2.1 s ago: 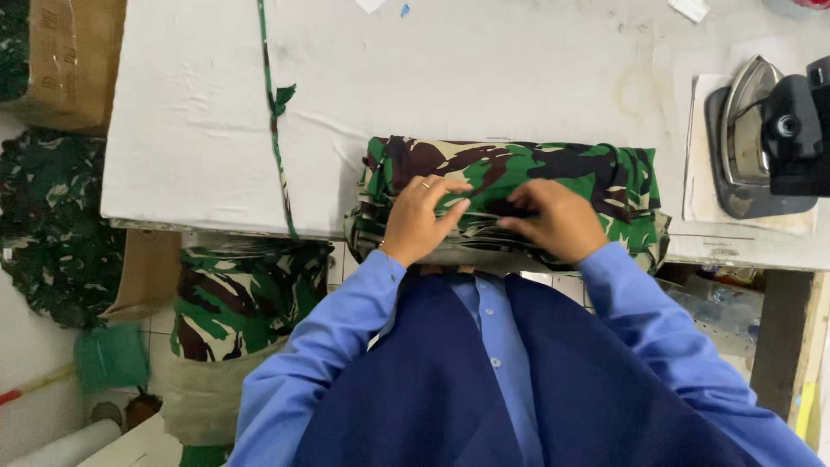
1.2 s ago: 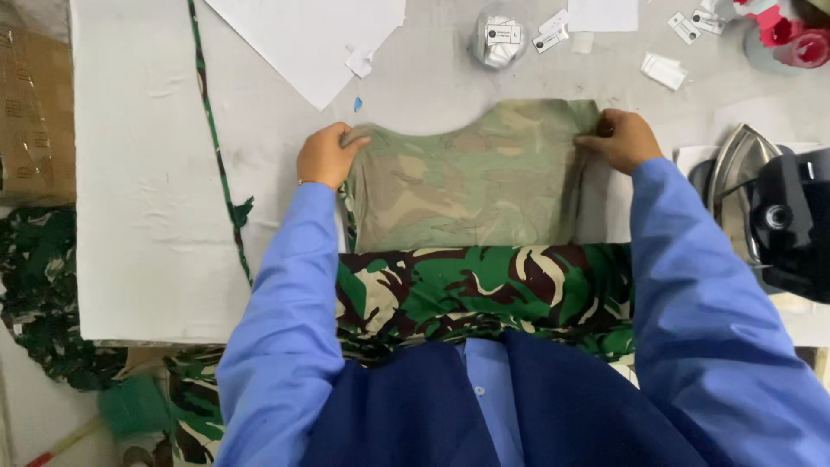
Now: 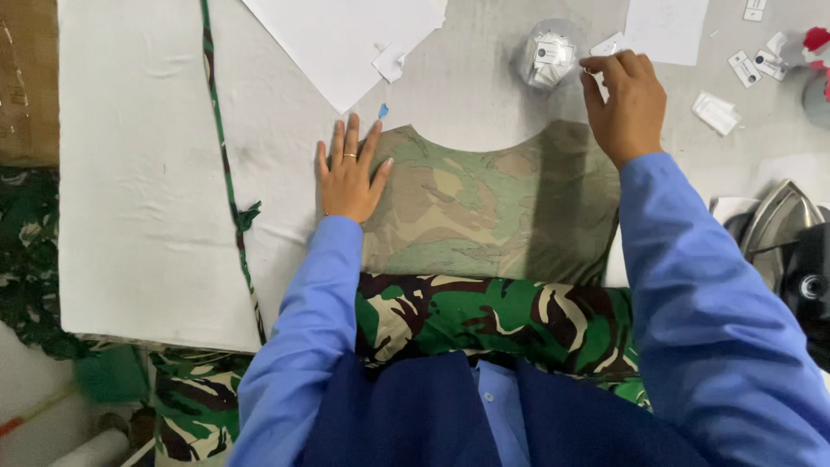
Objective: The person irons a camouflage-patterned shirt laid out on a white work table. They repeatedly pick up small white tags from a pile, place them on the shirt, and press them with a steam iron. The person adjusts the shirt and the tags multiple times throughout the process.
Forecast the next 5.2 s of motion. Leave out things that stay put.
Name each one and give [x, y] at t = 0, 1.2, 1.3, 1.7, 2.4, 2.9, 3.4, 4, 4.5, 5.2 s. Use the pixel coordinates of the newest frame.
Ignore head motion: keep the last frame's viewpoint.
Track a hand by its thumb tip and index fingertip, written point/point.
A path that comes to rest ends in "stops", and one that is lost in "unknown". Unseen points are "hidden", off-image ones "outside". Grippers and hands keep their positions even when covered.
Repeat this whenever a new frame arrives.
black steam iron: [798, 259] [798, 259] [798, 259] [798, 259] [772, 260] [476, 187] [783, 290] stops
camouflage shirt panel: [493, 314] [493, 314] [493, 314] [493, 314] [493, 314] [493, 314] [493, 314] [499, 306] [489, 287] [483, 234]
left hand: [390, 162]/[377, 123] [467, 183]/[405, 132] [466, 186]/[405, 133] [465, 190]/[406, 133] [370, 163]/[364, 139] [338, 174]/[325, 147] [386, 289]/[386, 271] [492, 358]/[488, 338] [423, 313]/[431, 297] [421, 174]/[407, 172]
right hand: [587, 73]/[586, 65] [492, 187]/[523, 177] [492, 188]/[524, 177] [493, 190]/[524, 177] [776, 224]/[817, 218] [454, 191]/[481, 165] [813, 250]/outside [517, 356]/[521, 342] [557, 322]/[562, 312] [567, 215]/[592, 209]

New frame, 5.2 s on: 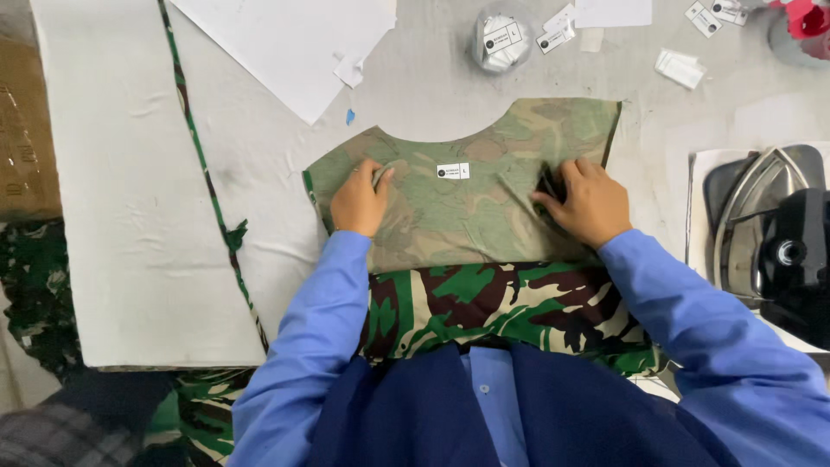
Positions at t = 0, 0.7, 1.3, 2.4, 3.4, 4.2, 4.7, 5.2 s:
black steam iron: [781, 246] [781, 246] [781, 246] [781, 246] [780, 233] [623, 199] [692, 217] [774, 238]
small white size tag: hidden hidden [506, 41] [467, 204] stops
left hand: [391, 172]/[379, 172] [422, 218]/[406, 181] [407, 201]/[377, 161] [453, 215]/[389, 167] [363, 189]/[330, 164] [426, 300]/[426, 281] [456, 320]/[458, 298] [476, 323]/[464, 308]
right hand: [540, 192]/[565, 183] [526, 197]/[528, 151] [497, 55]/[498, 37] [481, 206]/[513, 188] [828, 169]/[812, 194] [594, 182]/[624, 161] unknown

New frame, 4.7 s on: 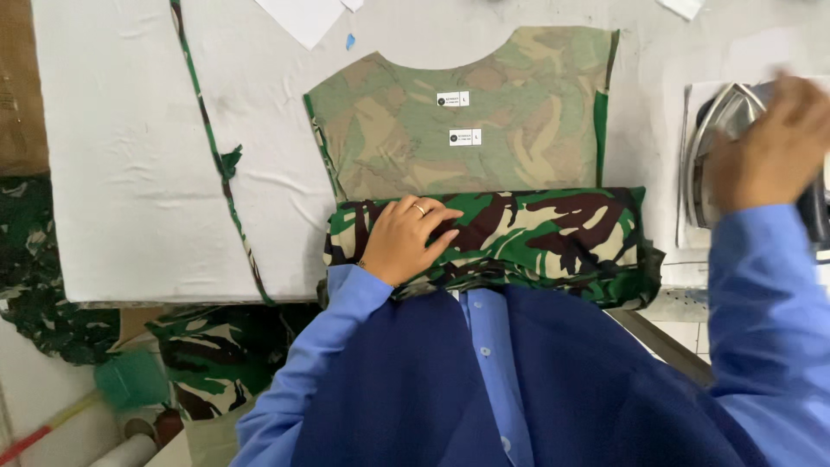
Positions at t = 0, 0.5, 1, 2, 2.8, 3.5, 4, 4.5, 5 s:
black steam iron: [688, 147] [764, 170] [764, 170] [764, 170] [764, 170] [764, 170] [764, 170] [764, 170] [743, 160]
camouflage shirt panel: [493, 233] [489, 223] [466, 153] [465, 161] stops
small white size tag: hidden hidden hidden hidden outside [469, 134] stops
left hand: [456, 232]/[458, 213] [476, 239]/[464, 225] [379, 107]/[370, 99] [423, 132]/[399, 86] [421, 131]/[397, 86] [450, 140]/[426, 117] [450, 148]/[397, 90] [450, 146]/[400, 91] [367, 116]/[337, 91]

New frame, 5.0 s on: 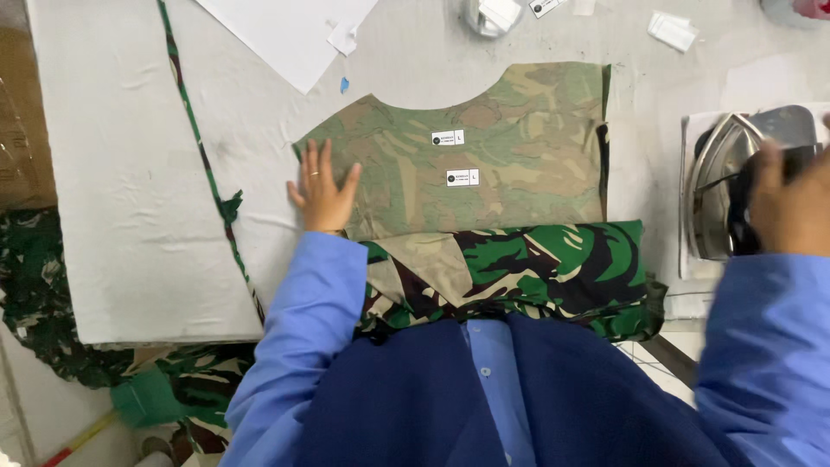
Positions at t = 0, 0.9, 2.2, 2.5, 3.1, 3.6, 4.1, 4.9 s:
black steam iron: [742, 192] [523, 168] [762, 184] stops
camouflage shirt panel: [493, 269] [493, 269] [464, 193] stops
small white size tag: hidden hidden hidden hidden hidden hidden [488, 132] [470, 190]
left hand: [361, 164]/[331, 139] [339, 197]/[336, 188] [384, 173]/[358, 162] [365, 135]/[367, 137] [435, 182]/[437, 158] [397, 155]/[390, 145] [422, 178]/[398, 133] [444, 197]/[406, 141]
right hand: [735, 142]/[785, 125] [496, 164]/[518, 136] [560, 135]/[567, 124] [558, 123]/[560, 114] [514, 181]/[530, 133] [494, 7]/outside [495, 134]/[491, 126] [466, 188]/[478, 177]

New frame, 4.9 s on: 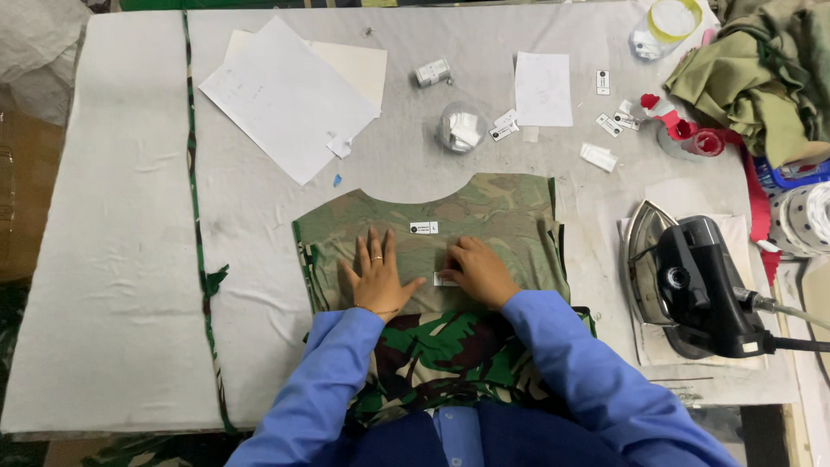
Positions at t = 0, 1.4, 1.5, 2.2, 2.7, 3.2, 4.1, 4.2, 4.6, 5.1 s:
black steam iron: [687, 283] [687, 283] [687, 283] [679, 271] [407, 265] [688, 288] [698, 294] stops
camouflage shirt panel: [447, 344] [447, 344] [447, 344] [447, 344] [447, 344] [447, 344] [433, 273] [433, 275] [429, 268] [417, 265]
small white size tag: [446, 279] [439, 262] [440, 263] [440, 262] [440, 262] [440, 262] hidden hidden hidden hidden
left hand: [423, 281]/[391, 232] [423, 270]/[381, 229] [423, 271]/[381, 229] [305, 241]/[284, 227] [326, 245]/[318, 231] [425, 363]/[419, 359] [354, 257]/[347, 258] [361, 240]/[350, 239] [355, 231]/[348, 235] [393, 263]/[391, 230]
right hand: [443, 275]/[453, 266] [448, 265]/[470, 246] [448, 265]/[471, 246] [666, 232]/[699, 229] [379, 285]/[389, 252] [683, 241]/[714, 257] [530, 249]/[525, 241] [520, 232]/[521, 225] [500, 219]/[506, 216] [466, 270]/[474, 232]

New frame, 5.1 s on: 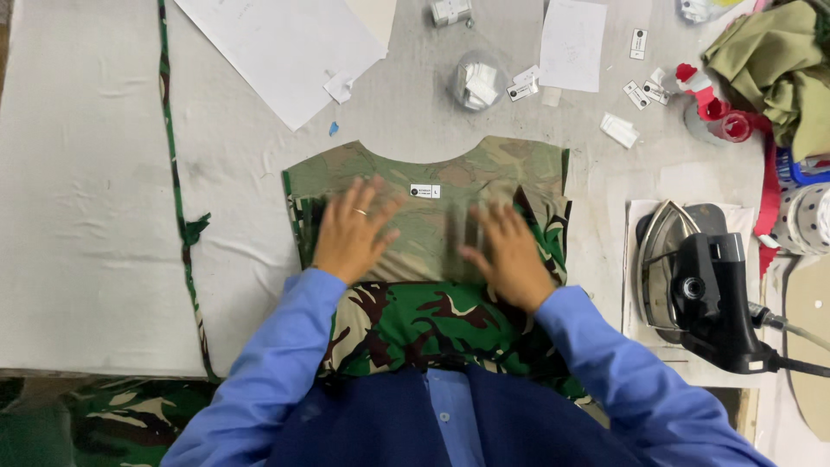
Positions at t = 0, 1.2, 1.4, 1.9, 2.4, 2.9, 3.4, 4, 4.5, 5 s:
black steam iron: [700, 285] [700, 285] [700, 285] [700, 285] [700, 285] [675, 266] [457, 231] [671, 265] [714, 304] [714, 304]
small white size tag: hidden [441, 228] [428, 259] [435, 233] stops
left hand: [391, 227]/[392, 191] [415, 235]/[410, 213] [420, 248]/[425, 238] [417, 243]/[372, 190] [418, 238]/[371, 185] [366, 211]/[337, 183] [297, 210]/[289, 194] [273, 257]/[273, 244] [417, 300]/[419, 282] [439, 325]/[434, 320]
right hand: [468, 241]/[481, 201] [444, 211]/[439, 206] [434, 258]/[434, 243] [447, 232]/[470, 221] [446, 234]/[476, 223] [669, 224]/[710, 212] [422, 247]/[425, 222] [669, 217]/[692, 217] [478, 308]/[478, 292] [457, 331]/[464, 330]

